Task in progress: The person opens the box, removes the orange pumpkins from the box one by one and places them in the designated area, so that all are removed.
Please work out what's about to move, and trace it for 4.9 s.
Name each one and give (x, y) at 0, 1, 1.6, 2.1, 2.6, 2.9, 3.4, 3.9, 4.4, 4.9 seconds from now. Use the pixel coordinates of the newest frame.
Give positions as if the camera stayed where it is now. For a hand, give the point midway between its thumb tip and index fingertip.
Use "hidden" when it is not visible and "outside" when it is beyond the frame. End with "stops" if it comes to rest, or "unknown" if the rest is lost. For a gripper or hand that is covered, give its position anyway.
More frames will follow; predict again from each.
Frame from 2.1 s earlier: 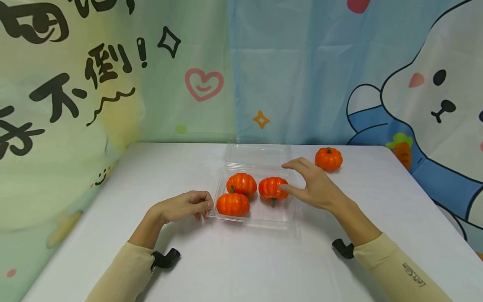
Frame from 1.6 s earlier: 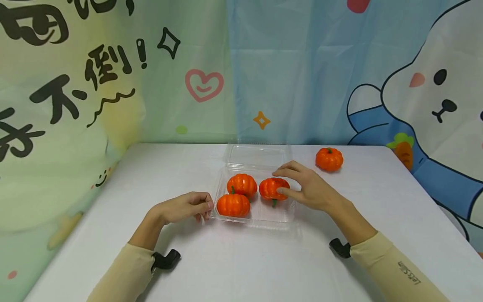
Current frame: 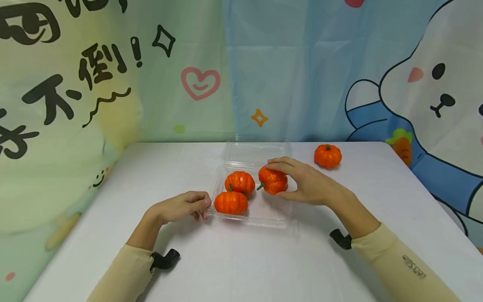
small orange pumpkin: (273, 180) (298, 157) (318, 159) (331, 168) (338, 174) (335, 175) (329, 176) stops
right hand: (278, 181) (303, 159) (324, 160) (337, 168) (342, 173) (342, 175) (338, 170) (332, 166) (321, 164) (309, 166)

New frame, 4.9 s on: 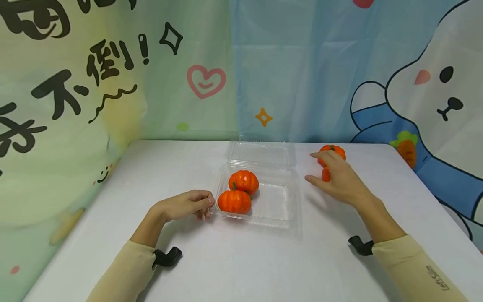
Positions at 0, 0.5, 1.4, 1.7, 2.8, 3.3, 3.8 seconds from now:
small orange pumpkin: (244, 182) (244, 182) (244, 182) (244, 182) (243, 183) (248, 183) (258, 183)
right hand: (313, 167) (303, 166) (284, 171) (276, 173) (255, 185) (256, 184) (262, 185)

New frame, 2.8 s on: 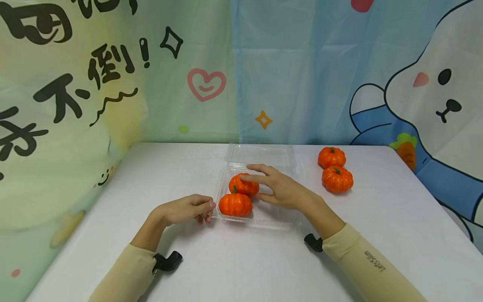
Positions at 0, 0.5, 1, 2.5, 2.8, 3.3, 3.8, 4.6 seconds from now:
small orange pumpkin: (244, 185) (248, 185) (259, 185) (285, 173) (295, 172) (310, 173) (318, 176) (333, 188)
right hand: (255, 187) (256, 186) (262, 187) (290, 177) (301, 176) (317, 175) (325, 179) (340, 189)

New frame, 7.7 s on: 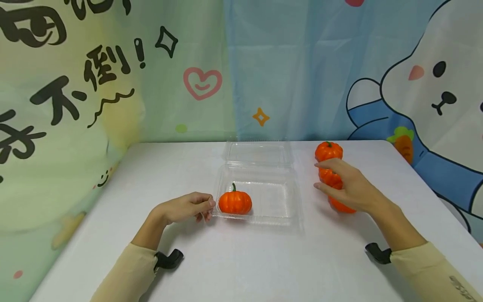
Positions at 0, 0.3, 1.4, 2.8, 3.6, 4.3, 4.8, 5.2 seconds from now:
small orange pumpkin: (235, 202) (235, 202) (235, 202) (235, 202) (235, 203) (239, 203) (244, 196) (253, 191)
right hand: (320, 177) (314, 176) (283, 178) (248, 187) (240, 188) (241, 192) (249, 192) (258, 191)

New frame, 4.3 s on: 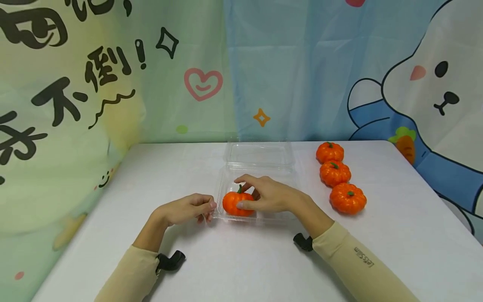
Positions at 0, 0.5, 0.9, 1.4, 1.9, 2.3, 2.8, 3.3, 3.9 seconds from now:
small orange pumpkin: (239, 204) (245, 197) (254, 192) (266, 191) (289, 190) (301, 192) (320, 192) (336, 204) (348, 216)
right hand: (242, 193) (250, 193) (259, 192) (272, 193) (294, 194) (308, 195) (326, 195) (341, 204) (351, 217)

